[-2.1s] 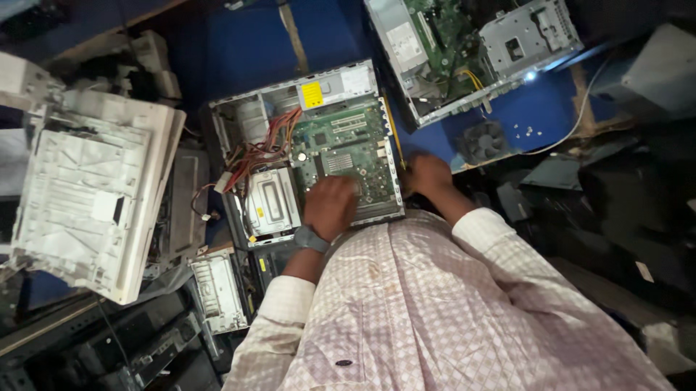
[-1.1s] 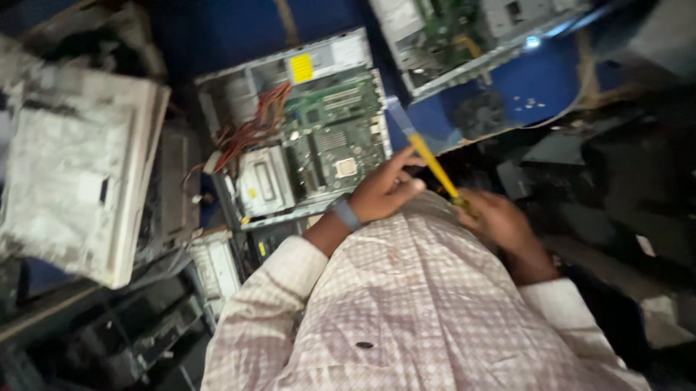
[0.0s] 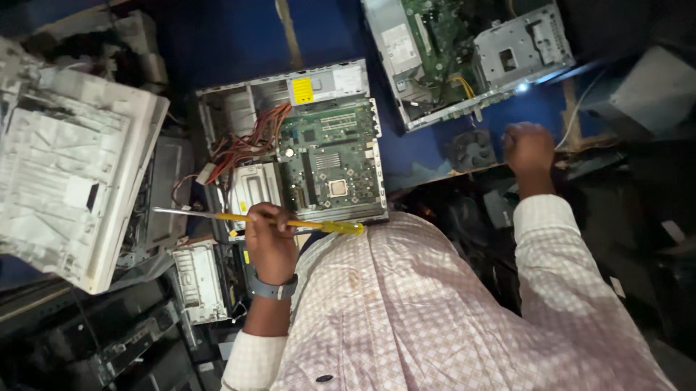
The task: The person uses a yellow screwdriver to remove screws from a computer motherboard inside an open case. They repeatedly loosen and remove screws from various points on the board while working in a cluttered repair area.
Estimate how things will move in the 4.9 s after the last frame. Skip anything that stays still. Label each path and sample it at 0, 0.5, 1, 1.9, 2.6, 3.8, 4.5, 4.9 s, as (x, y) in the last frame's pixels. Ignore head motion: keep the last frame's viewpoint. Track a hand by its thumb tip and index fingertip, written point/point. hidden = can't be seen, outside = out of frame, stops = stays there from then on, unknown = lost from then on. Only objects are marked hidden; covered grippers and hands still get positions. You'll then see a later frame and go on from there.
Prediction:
yellow screwdriver: (261, 220) (287, 218) (276, 225) (278, 236) (288, 222) (299, 204) (248, 174) (236, 166)
small silver screw: hidden hidden (316, 209) hidden (214, 171) (244, 154) hidden hidden
left hand: (252, 215)/(273, 213) (311, 201)/(312, 193) (318, 208)/(328, 204) (206, 170)/(212, 162) (212, 178)/(216, 167) (241, 161)/(247, 152) (305, 126)/(309, 124) (307, 126)/(309, 121)
right hand: (507, 139)/(509, 136) (467, 137)/(467, 142) (312, 214)/(300, 213) (342, 268)/(351, 267) (356, 257)/(362, 264) (368, 235)/(369, 233) (324, 198)/(321, 192) (317, 192)/(307, 188)

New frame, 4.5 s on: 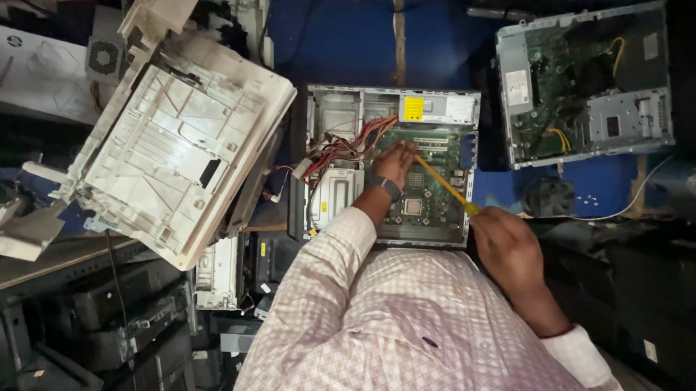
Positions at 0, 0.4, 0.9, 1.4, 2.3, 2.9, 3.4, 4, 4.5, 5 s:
yellow screwdriver: (447, 186) (441, 178) (439, 178) (438, 174) (425, 118) (423, 108) (412, 113) stops
left hand: (402, 143)/(404, 142) (402, 143)/(405, 139) (407, 145)/(406, 139) (410, 145)/(407, 139) (428, 147)/(421, 113) (423, 117)/(425, 103) (420, 115)/(419, 100) (416, 111)/(413, 83) (415, 109)/(418, 98) (424, 114)/(426, 91)
right hand: (473, 222)/(477, 217) (469, 216)/(466, 210) (470, 215)/(464, 210) (469, 206)/(462, 197) (430, 107)/(460, 95) (438, 120)/(435, 103) (415, 115)/(422, 98) (427, 120)/(417, 95) (422, 122)/(413, 104) (429, 119)/(423, 99)

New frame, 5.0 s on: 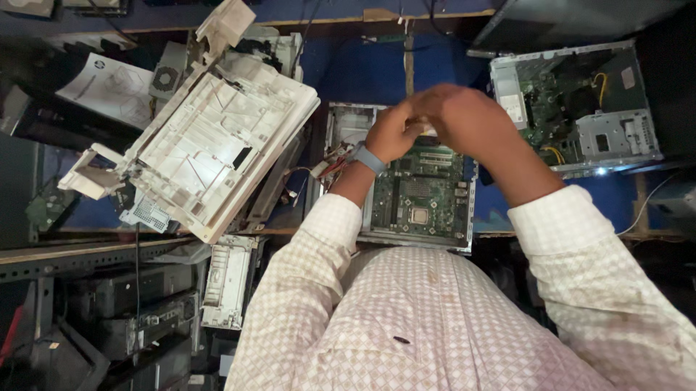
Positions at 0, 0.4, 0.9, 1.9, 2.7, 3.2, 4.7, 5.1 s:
yellow screwdriver: (414, 122) (412, 112) (412, 119) (473, 235) (671, 226) (671, 225) (464, 184) (438, 210)
small silver screw: hidden hidden hidden hidden hidden hidden (433, 210) (397, 148)
left hand: (426, 126)/(428, 106) (418, 121)/(418, 102) (422, 120)/(424, 106) (487, 238)/(504, 235) (452, 229)/(460, 219) (445, 231)/(452, 220) (426, 206)/(435, 206) (385, 150)/(391, 147)
right hand: (428, 122)/(423, 106) (415, 122)/(422, 103) (420, 120)/(415, 106) (483, 275)/(487, 265) (617, 235)/(629, 238) (623, 233)/(625, 235) (453, 239)/(452, 235) (456, 254)/(449, 249)

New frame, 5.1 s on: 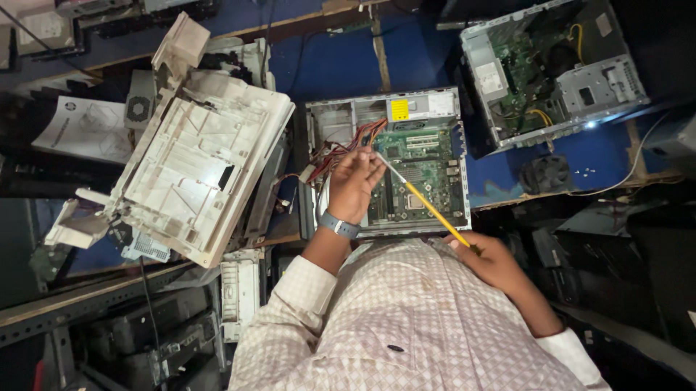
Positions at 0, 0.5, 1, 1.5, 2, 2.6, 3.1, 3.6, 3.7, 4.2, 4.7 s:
yellow screwdriver: (428, 205) (430, 206) (460, 195) (502, 212) (519, 238) (502, 232) (494, 203) (492, 197) (493, 196) (491, 195) (492, 172)
left hand: (364, 158)/(369, 153) (373, 157)/(379, 153) (396, 154)/(400, 148) (421, 165)/(428, 163) (439, 179)/(446, 184) (441, 169)/(447, 167) (467, 172)/(468, 172) (471, 171)/(472, 170) (471, 172)/(473, 170) (471, 172)/(473, 171) (455, 173)/(455, 169)
right hand: (455, 247)/(447, 242) (457, 249)/(449, 247) (504, 243)/(503, 241) (549, 259)/(545, 253) (547, 290)/(550, 275) (521, 269)/(533, 256) (515, 247)/(509, 236) (506, 246)/(498, 231) (507, 247)/(499, 230) (506, 240)/(498, 226) (500, 183)/(511, 169)

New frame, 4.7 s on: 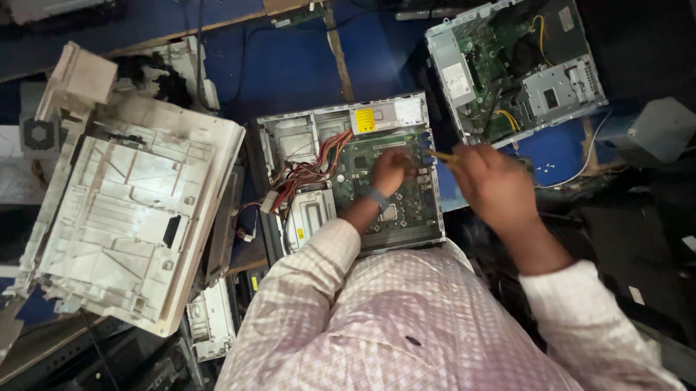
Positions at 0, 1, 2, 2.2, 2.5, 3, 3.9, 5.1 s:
yellow screwdriver: (442, 156) (437, 132) hidden hidden hidden (462, 137) (460, 122) (497, 165)
left hand: (410, 156)/(410, 152) (446, 127)/(439, 122) (456, 148)/(449, 135) (457, 145)/(449, 141) (466, 151)/(460, 137) (455, 137)/(459, 114) (456, 132)/(453, 103) (433, 153)/(435, 138)
right hand: (450, 166)/(459, 152) (443, 118)/(466, 118) (464, 110)/(479, 112) (461, 136)/(478, 130) (466, 136)/(486, 130) (483, 143)/(473, 131) (469, 139)/(474, 112) (500, 188)/(518, 169)

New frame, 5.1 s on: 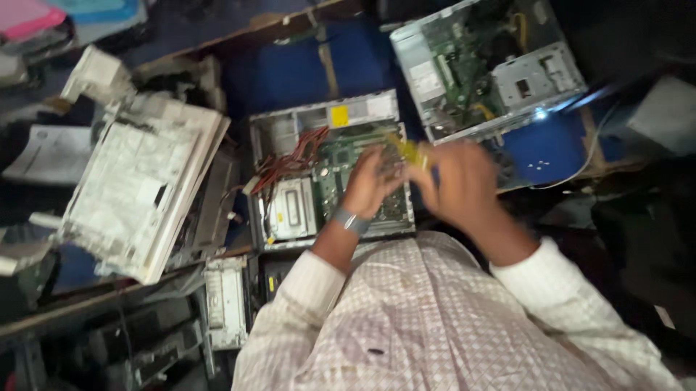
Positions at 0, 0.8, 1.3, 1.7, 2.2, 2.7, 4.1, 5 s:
yellow screwdriver: (405, 149) (320, 201) (337, 199) (446, 191) (486, 185) (508, 170) (438, 210) (429, 218)
small silver screw: hidden hidden (535, 179) hidden hidden hidden (381, 157) (368, 172)
left hand: (379, 150)/(387, 138) (340, 210)/(343, 205) (356, 228)/(330, 205) (426, 226)/(431, 219) (478, 216)/(480, 219) (510, 206)/(522, 204) (379, 167)/(379, 154) (364, 179)/(362, 171)
right hand: (410, 170)/(423, 152) (535, 184)/(544, 180) (539, 176)/(542, 177) (439, 237)/(440, 230) (511, 232)/(510, 222) (493, 273)/(499, 260) (473, 245)/(474, 243) (465, 251)/(466, 247)

